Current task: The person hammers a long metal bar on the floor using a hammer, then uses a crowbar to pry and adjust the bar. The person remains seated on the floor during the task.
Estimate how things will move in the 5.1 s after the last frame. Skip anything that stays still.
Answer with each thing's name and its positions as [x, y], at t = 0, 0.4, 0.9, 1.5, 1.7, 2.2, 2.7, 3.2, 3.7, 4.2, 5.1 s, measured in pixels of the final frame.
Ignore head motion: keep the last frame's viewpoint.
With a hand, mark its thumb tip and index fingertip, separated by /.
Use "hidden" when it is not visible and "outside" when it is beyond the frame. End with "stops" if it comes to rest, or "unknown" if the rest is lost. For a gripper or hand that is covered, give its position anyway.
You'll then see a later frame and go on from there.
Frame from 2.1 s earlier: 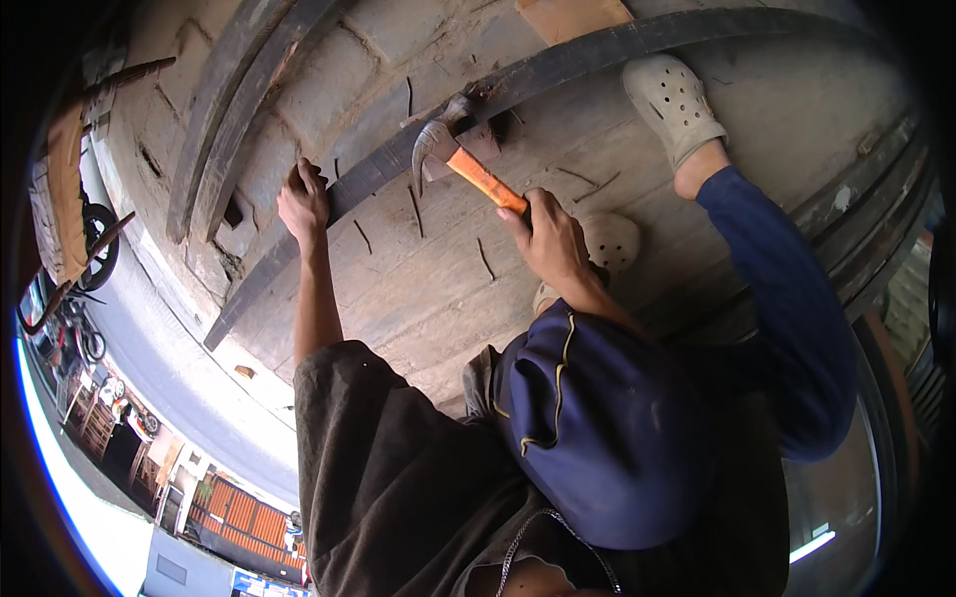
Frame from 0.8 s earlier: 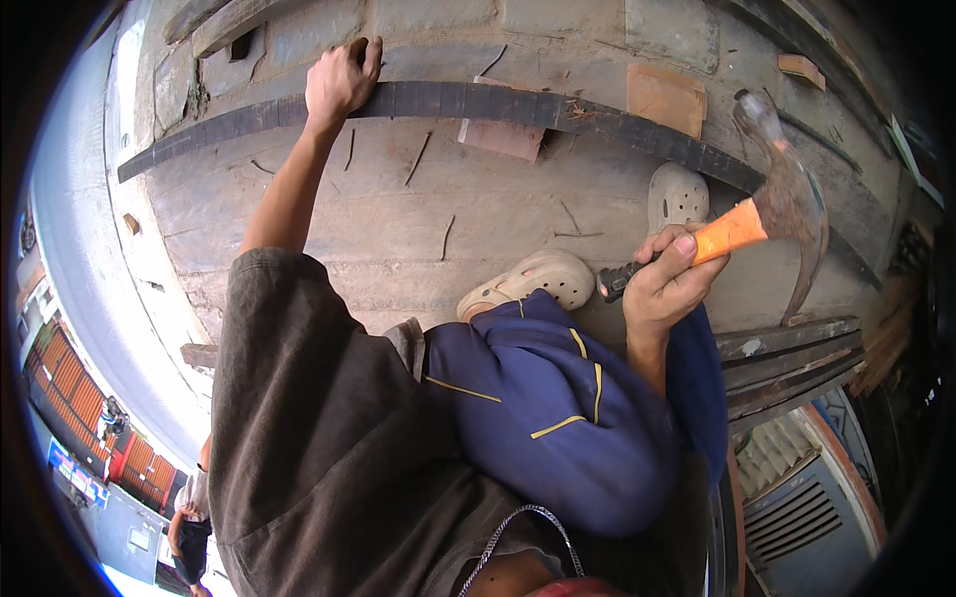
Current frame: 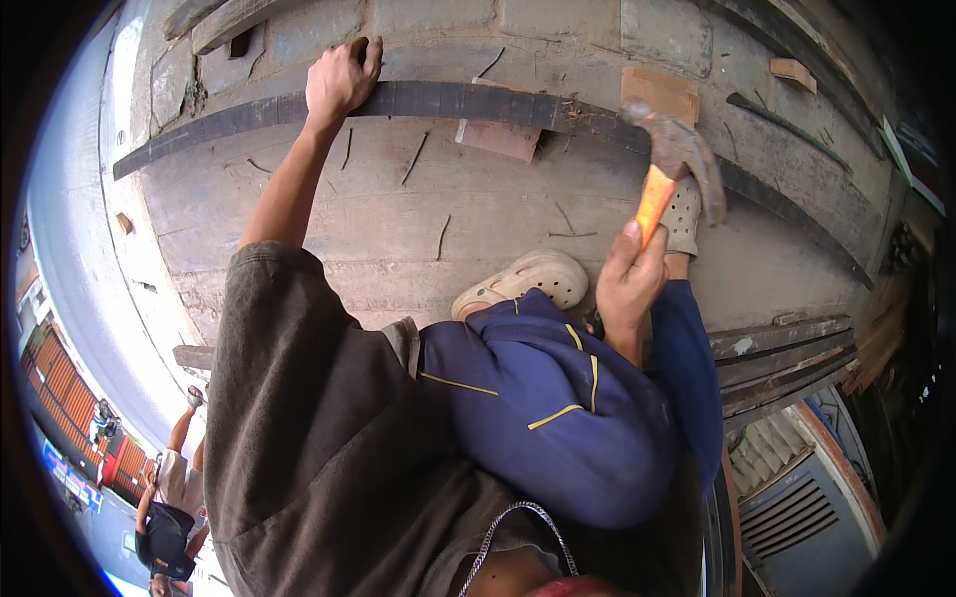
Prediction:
claw hammer with orange and black handle: [656, 199] [640, 208] [653, 214] [751, 253] [601, 191] [601, 196] [594, 193] [596, 196] [866, 241] [718, 300] [700, 302]
long dark bar: [642, 134] [662, 140] [643, 136] [644, 139] [652, 142] [659, 144] [654, 142] [656, 142] [654, 131] [657, 146] [659, 154]
left hand: [381, 41]/[367, 57] [386, 43]/[372, 58] [379, 43]/[366, 58] [378, 44]/[364, 57] [386, 41]/[372, 50] [387, 33]/[373, 42] [391, 40]/[377, 50] [385, 41]/[374, 52] [373, 41]/[358, 55] [357, 44]/[347, 64] [611, 156]/[616, 112]
right hand: [631, 227]/[633, 231] [619, 233]/[615, 240] [629, 230]/[626, 240] [682, 234]/[675, 227] [597, 218]/[611, 220] [600, 205]/[613, 207] [600, 214]/[613, 217] [597, 217]/[610, 218] [848, 274]/[854, 285] [714, 302]/[697, 312] [694, 310]/[695, 312]

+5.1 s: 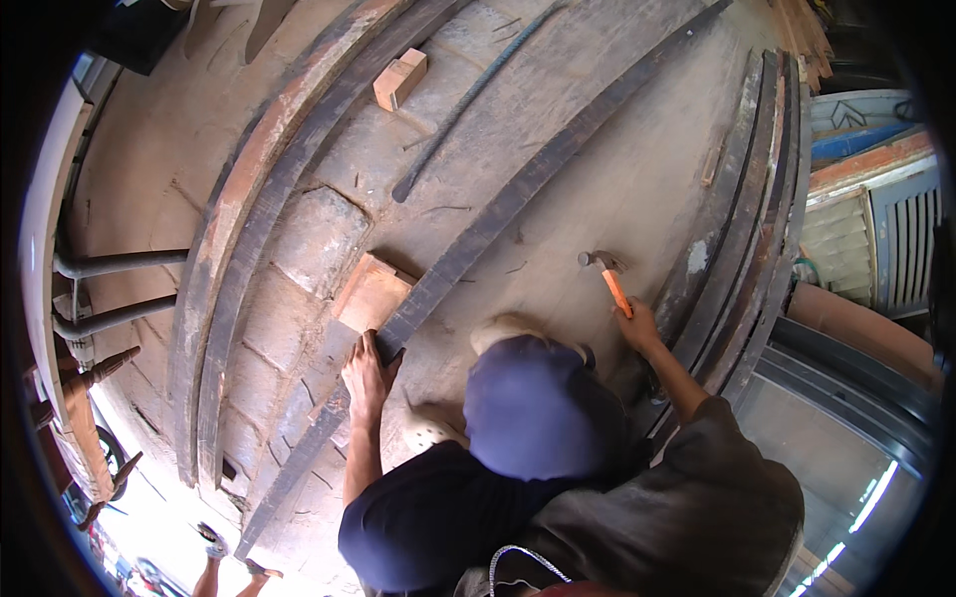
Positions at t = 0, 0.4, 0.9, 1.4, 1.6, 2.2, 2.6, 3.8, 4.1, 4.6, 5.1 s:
claw hammer with orange and black handle: [615, 291] [632, 283] [730, 186] [726, 67] [694, 36] [687, 29] [683, 41] [661, 32] [685, 26] [680, 51] [656, 58]
long dark bar: [433, 288] [438, 283] [471, 248] [519, 202] [523, 209] [528, 212] [523, 219] [528, 213] [527, 216] [529, 214] [521, 211]
left hand: [401, 354]/[369, 332] [397, 362]/[367, 339] [368, 319]/[336, 272] [539, 209]/[511, 170] [538, 209]/[513, 176] [539, 210]/[515, 175] [539, 214]/[515, 179] [541, 208]/[513, 177] [544, 205]/[518, 174] [542, 207]/[516, 175] [537, 212]/[511, 184]
right hand: [614, 307]/[623, 300] [642, 290]/[635, 290] [738, 191]/[718, 178] [746, 33]/[744, 36] outside/[711, 3] [677, 9]/[686, 15] [677, 21]/[682, 36] [664, 17]/[662, 22] [676, 16]/[678, 23] [668, 41]/[673, 47] [615, 71]/[628, 74]

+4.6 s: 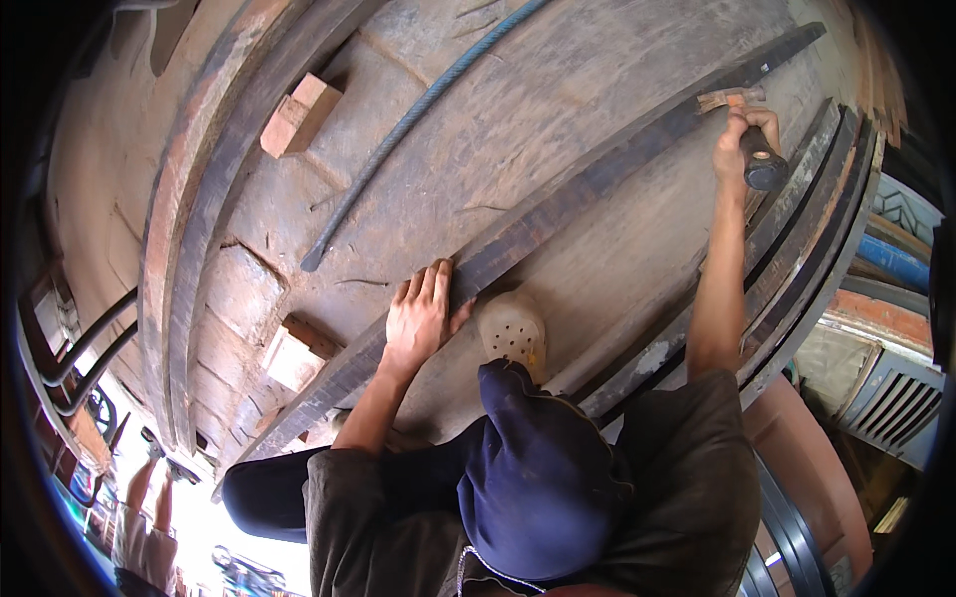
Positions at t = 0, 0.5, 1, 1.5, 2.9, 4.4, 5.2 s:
claw hammer with orange and black handle: [744, 127] [702, 120] [694, 120] [694, 122] [726, 137] [750, 172] [825, 206]
long dark bar: [466, 278] [459, 267] [460, 253] [463, 254] [436, 275] [441, 274] [460, 259]
right hand: [733, 103]/[737, 114] [628, 124]/[645, 138] [583, 195]/[630, 136] [647, 132]/[643, 138] [736, 171]/[738, 174] [738, 201]/[743, 209] [782, 193]/[783, 195]

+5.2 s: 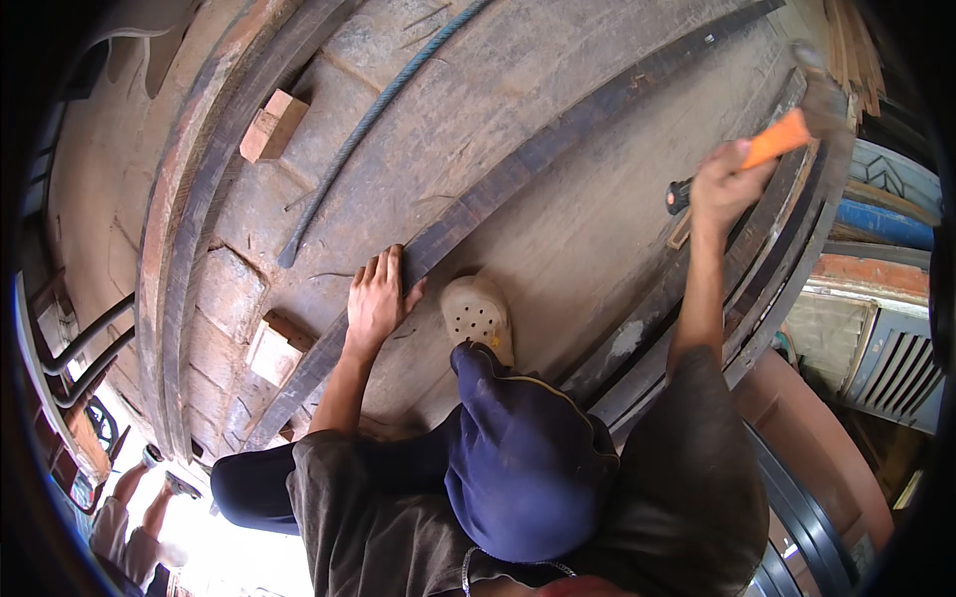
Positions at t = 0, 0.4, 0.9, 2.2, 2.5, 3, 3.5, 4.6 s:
claw hammer with orange and black handle: [769, 145] [798, 99] [797, 98] [673, 116] [804, 89] [667, 164] [673, 148] [649, 137]
right hand: [719, 139]/[725, 145] [763, 102]/[758, 113] [784, 106]/[765, 116] [662, 122]/[674, 124] [781, 97]/[761, 111] [672, 164]/[685, 153] [669, 163]/[684, 162] [638, 147]/[638, 156]

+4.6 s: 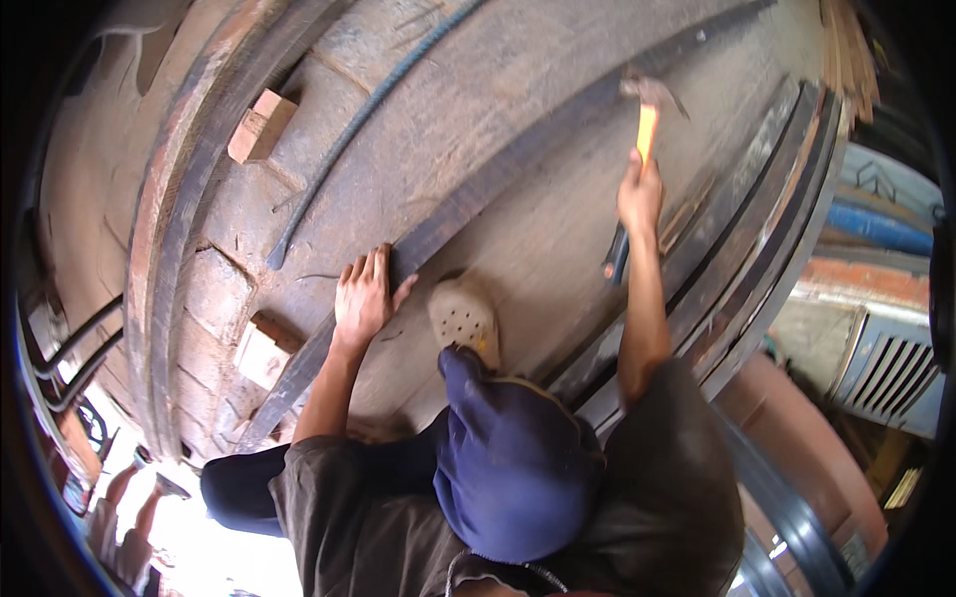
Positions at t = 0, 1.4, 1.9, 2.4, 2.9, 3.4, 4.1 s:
claw hammer with orange and black handle: [645, 142] [670, 132] [659, 120] [640, 137] [649, 121] [623, 143] [661, 117]
right hand: [634, 152]/[634, 160] [659, 144]/[666, 150] [653, 132]/[660, 138] [653, 151]/[669, 149] [662, 144]/[674, 142] [639, 162]/[649, 156] [667, 137]/[683, 143]

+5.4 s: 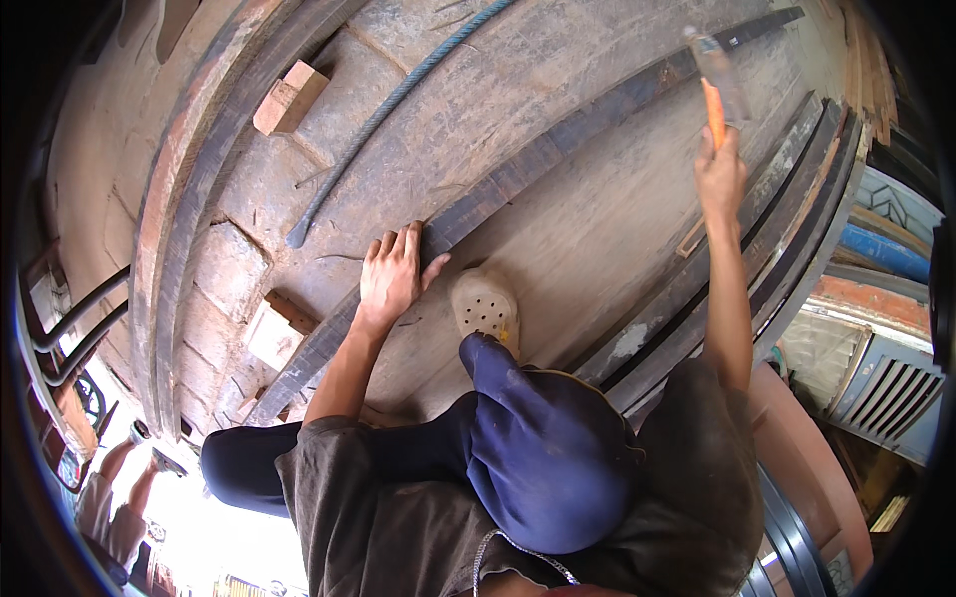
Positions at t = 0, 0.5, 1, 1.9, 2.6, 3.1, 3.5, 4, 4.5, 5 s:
claw hammer with orange and black handle: [715, 116] [705, 120] [703, 117] [700, 156] [692, 121] [677, 175] [629, 246] [627, 241] hidden hidden
long dark bar: [441, 233] [455, 229] [449, 230] [441, 232] [447, 229] [445, 224] [464, 210] [440, 225] [392, 311] [320, 381]
left hand: [445, 256]/[415, 222] [455, 255]/[425, 219] [451, 254]/[421, 220] [445, 256]/[415, 221] [449, 256]/[419, 224] [453, 254]/[418, 215] [454, 257]/[447, 192] [424, 274]/[417, 209] [378, 368]/[367, 305] [310, 424]/[296, 378]
right hand: [703, 128]/[716, 136] [699, 132]/[711, 144] [697, 135]/[706, 144] [698, 145]/[677, 151] [683, 129]/[685, 142] [667, 180]/[668, 190] [616, 249]/[607, 262] [605, 237]/[635, 217] [526, 239]/[497, 202] [391, 340]/[370, 308]

